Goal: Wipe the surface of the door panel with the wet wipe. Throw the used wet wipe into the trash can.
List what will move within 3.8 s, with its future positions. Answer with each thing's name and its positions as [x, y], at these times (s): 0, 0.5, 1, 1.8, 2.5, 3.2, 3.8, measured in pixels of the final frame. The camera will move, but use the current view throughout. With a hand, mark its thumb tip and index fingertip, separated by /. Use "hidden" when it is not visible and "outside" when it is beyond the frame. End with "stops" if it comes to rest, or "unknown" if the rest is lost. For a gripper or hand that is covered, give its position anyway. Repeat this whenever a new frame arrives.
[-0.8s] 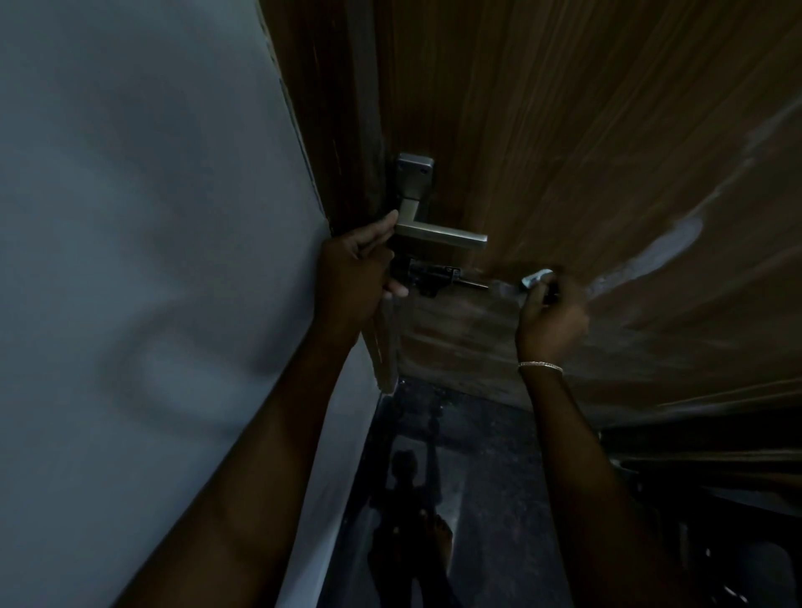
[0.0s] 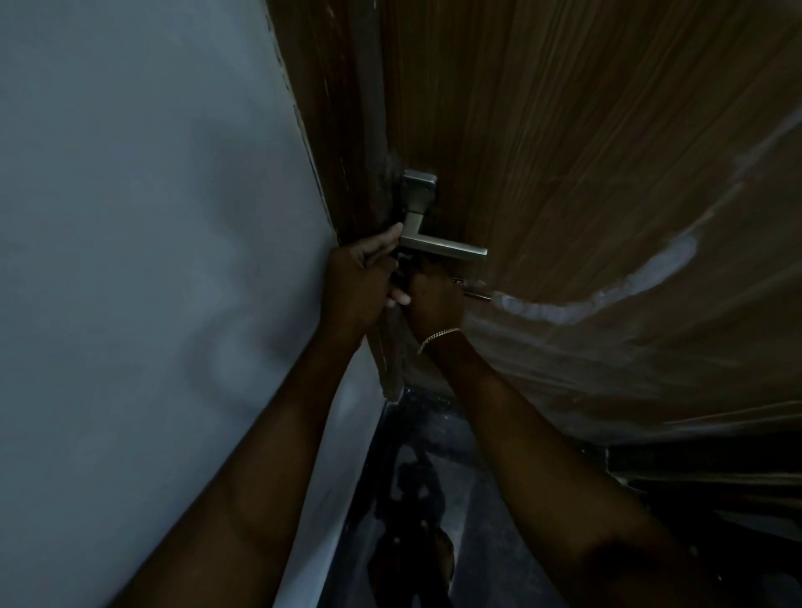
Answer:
white wet wipe: [509, 293] [490, 294] [497, 345] outside hidden outside outside
left hand: [389, 258]/[395, 227] [394, 287]/[396, 262] [483, 341]/[458, 307] outside unknown
right hand: [406, 280]/[409, 273] [498, 287]/[490, 295] [507, 339]/[507, 329] outside unknown

